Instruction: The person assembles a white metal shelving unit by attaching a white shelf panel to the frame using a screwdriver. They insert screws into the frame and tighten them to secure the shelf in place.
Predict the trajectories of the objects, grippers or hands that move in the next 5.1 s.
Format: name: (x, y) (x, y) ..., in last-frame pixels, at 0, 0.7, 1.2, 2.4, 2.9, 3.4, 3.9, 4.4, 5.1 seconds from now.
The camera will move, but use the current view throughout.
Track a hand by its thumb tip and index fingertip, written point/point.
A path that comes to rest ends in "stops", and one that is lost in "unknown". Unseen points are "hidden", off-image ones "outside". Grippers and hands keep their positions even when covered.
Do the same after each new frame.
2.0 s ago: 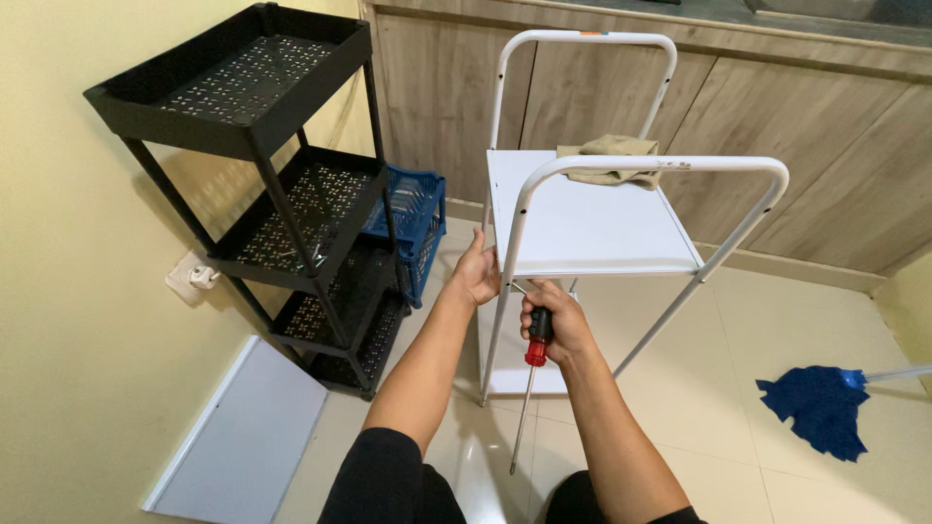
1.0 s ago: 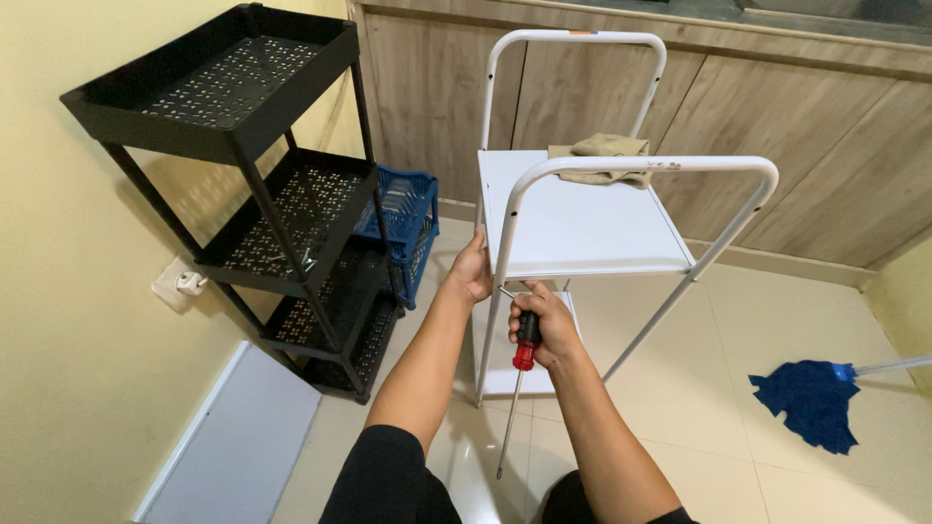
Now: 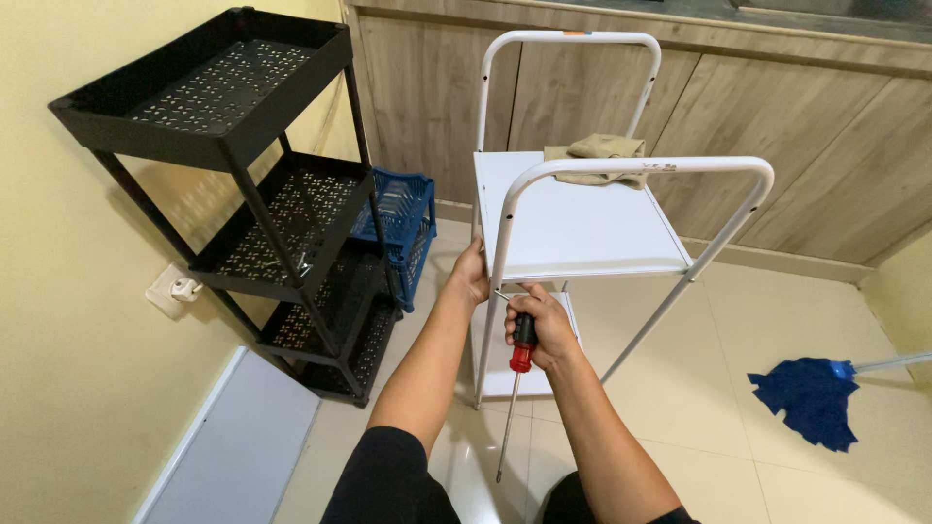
red and black screwdriver: (520, 364) (518, 394) (556, 444) (545, 391) (607, 426) (609, 430) (558, 443) (541, 425) (541, 421)
small silver screw: (501, 295) (500, 323) (508, 364) (515, 364) (511, 360) (509, 362) (511, 360) (508, 355) (504, 357)
left hand: (477, 235)/(507, 239) (467, 330)/(464, 302) (489, 345)/(493, 327) (503, 352)/(502, 331) (502, 350)/(501, 337) (501, 349)/(500, 338) (503, 354)/(496, 336) (494, 346)/(495, 330) (492, 351)/(480, 320)
right hand: (515, 300)/(511, 278) (512, 328)/(509, 319) (516, 370)/(519, 368) (524, 377)/(529, 377) (520, 371)/(531, 379) (518, 374)/(526, 379) (518, 366)/(525, 370) stops

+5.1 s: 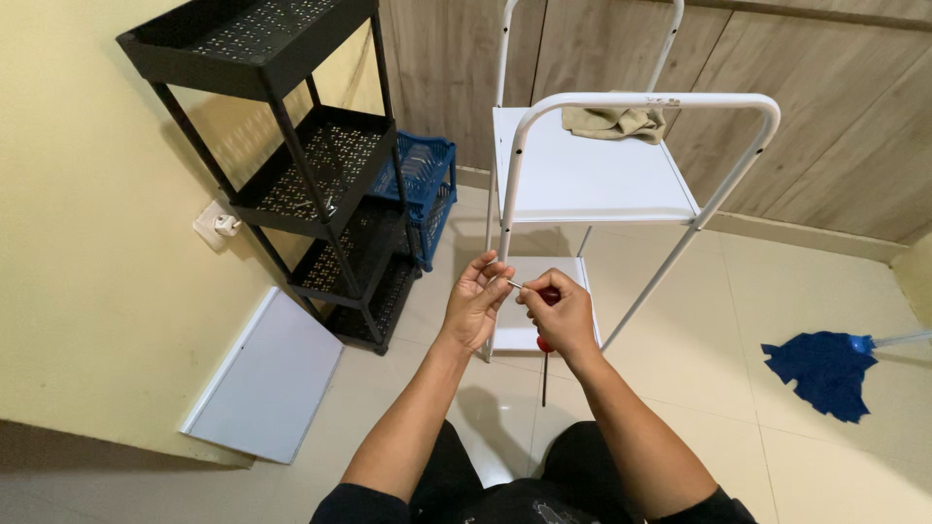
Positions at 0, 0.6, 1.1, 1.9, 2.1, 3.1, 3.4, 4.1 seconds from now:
red and black screwdriver: (546, 344) (538, 345) (525, 343) (481, 341) (463, 341) (480, 323) (526, 329) (673, 306)
small silver screw: (514, 285) (510, 284) (495, 283) (442, 286) (424, 286) hidden hidden hidden
left hand: (504, 284)/(494, 256) (501, 286)/(487, 247) (486, 280)/(474, 241) (429, 295)/(434, 262) (423, 285)/(431, 271) (309, 203)/(310, 200) (308, 185)/(294, 174) (511, 262)/(507, 247)
right hand: (525, 290)/(529, 295) (521, 290)/(526, 293) (508, 290)/(514, 292) (453, 293)/(457, 293) (434, 292)/(440, 292) (451, 278)/(446, 269) (511, 282)/(508, 272) (665, 258)/(673, 236)

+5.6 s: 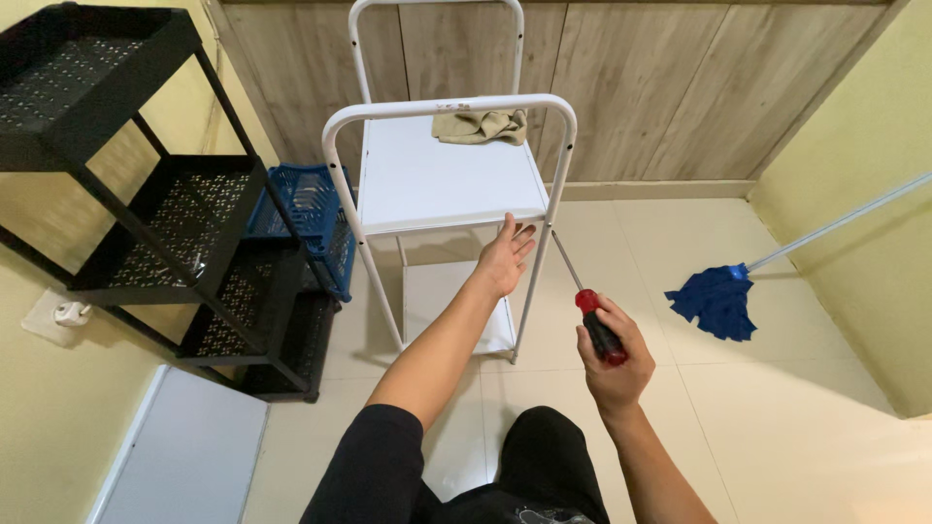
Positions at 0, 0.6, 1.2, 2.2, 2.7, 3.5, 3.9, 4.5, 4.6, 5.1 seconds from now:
red and black screwdriver: (587, 301) (584, 299) (584, 302) (579, 303) (577, 300) (588, 295) (562, 306) (563, 306) (568, 308) (579, 294)
white shelf panel: (449, 173) (450, 172) (451, 171) (450, 174) (451, 175) (455, 173) (464, 205) (460, 195) stops
left hand: (508, 217)/(523, 226) (518, 204)/(537, 215) (517, 203)/(538, 214) (516, 205)/(534, 215) (516, 206)/(534, 216) (524, 208)/(535, 212) stops
right hand: (579, 326)/(599, 312) (574, 324)/(594, 311) (573, 329)/(590, 316) (567, 333)/(584, 320) (567, 330)/(581, 317) (582, 328)/(582, 306) (576, 365)/(548, 340) (553, 352)/(564, 321) (573, 360)/(556, 335) (586, 346)/(565, 326)

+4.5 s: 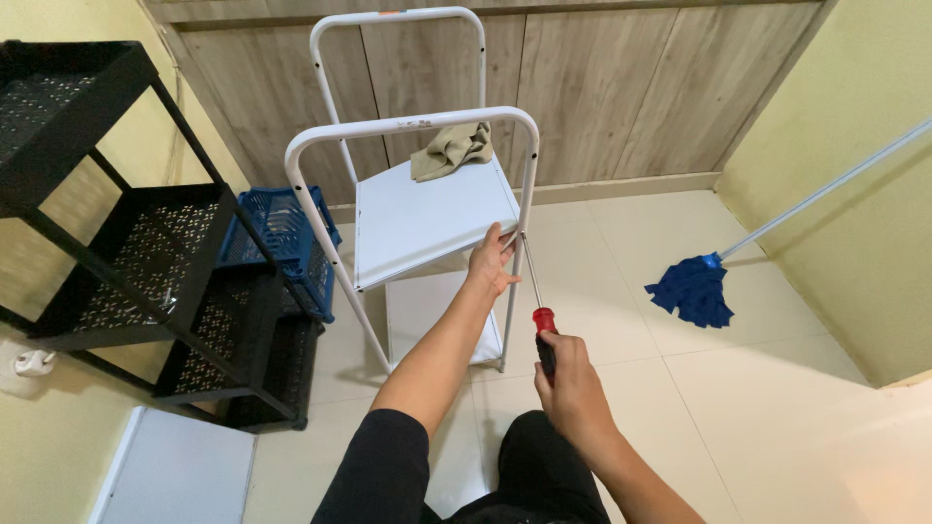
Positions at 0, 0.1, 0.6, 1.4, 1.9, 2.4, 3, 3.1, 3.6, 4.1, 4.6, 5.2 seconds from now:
red and black screwdriver: (543, 317) (549, 318) (557, 305) (546, 316) (547, 312) (564, 299) (561, 306) (558, 309) (559, 307) (555, 319) (557, 313) (548, 307)
right hand: (537, 364)/(546, 333) (558, 371)/(539, 347) (569, 355)/(547, 338) (550, 367)/(553, 388) (556, 372)/(541, 375) (569, 340)/(578, 315) (577, 362)/(556, 349) (559, 372)/(552, 341) (580, 313)/(543, 300) (563, 331)/(554, 306) (551, 339)/(561, 299) (561, 308)/(551, 278)

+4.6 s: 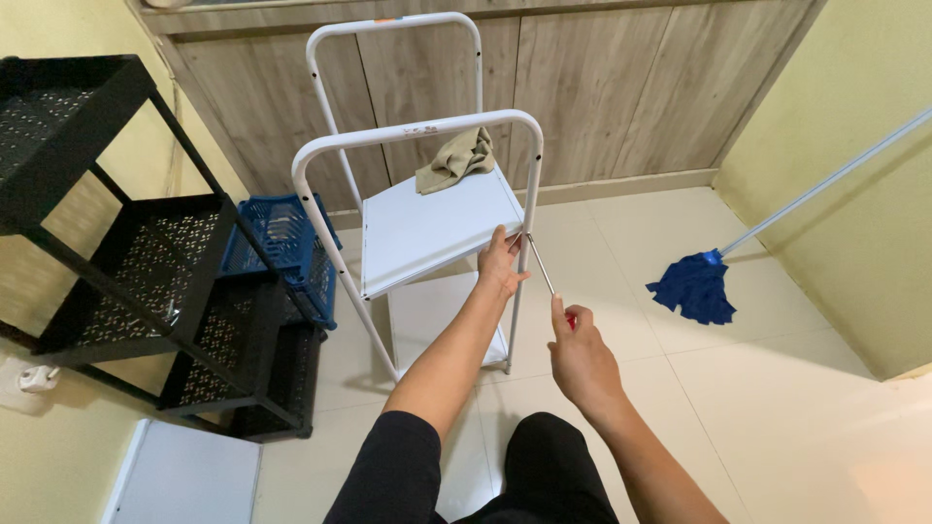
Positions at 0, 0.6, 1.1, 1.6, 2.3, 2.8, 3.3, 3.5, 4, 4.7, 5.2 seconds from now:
red and black screwdriver: (565, 313) (556, 307) (552, 310) (561, 257) (533, 235) (536, 236) (536, 236) (537, 237) (589, 319) (576, 335) (576, 333)
white metal shelving frame: (430, 234) (430, 234) (430, 234) (430, 234) (433, 240) (436, 253) (433, 248) stops
white shelf panel: (438, 224) (438, 227) (432, 222) (434, 223) (433, 221) (429, 217) (424, 206) stops
left hand: (502, 227)/(507, 228) (502, 229)/(490, 228) (495, 232)/(489, 227) (499, 237)/(495, 233) (353, 292)/(369, 276) (356, 277)/(359, 266) (408, 247)/(389, 236) (425, 245)/(423, 238) (424, 240)/(420, 227) stops
right hand: (559, 340)/(568, 299) (569, 308)/(557, 279) (559, 313)/(548, 280) (556, 236)/(547, 236) (511, 222)/(516, 224) (512, 227)/(517, 226) (515, 223)/(515, 222) (514, 225)/(516, 222) (595, 318)/(576, 292) (580, 339)/(564, 303) (579, 337)/(563, 300)

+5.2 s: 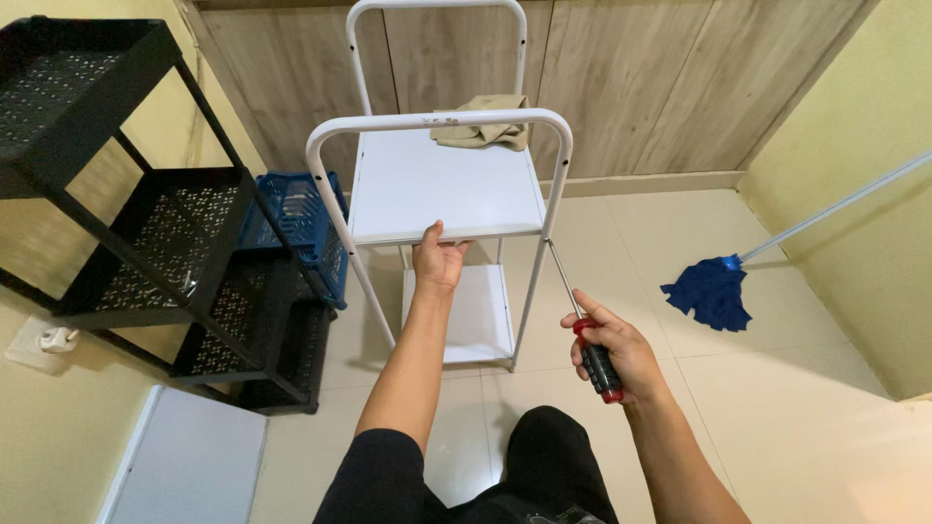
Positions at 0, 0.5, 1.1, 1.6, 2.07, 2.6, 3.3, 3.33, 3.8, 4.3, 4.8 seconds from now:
red and black screwdriver: (585, 327) (585, 327) (570, 334) (564, 323) (572, 327) (555, 328) (548, 332) (549, 333) (543, 333) (537, 299) (554, 278)
right hand: (589, 332)/(576, 294) (589, 332)/(575, 294) (563, 339)/(568, 299) (573, 308)/(551, 287) (571, 304)/(548, 279) (556, 297)/(542, 283) (545, 284)/(533, 276) (547, 283)/(532, 274) (545, 279)/(540, 281) (562, 239)/(545, 249) (540, 242)/(546, 250)

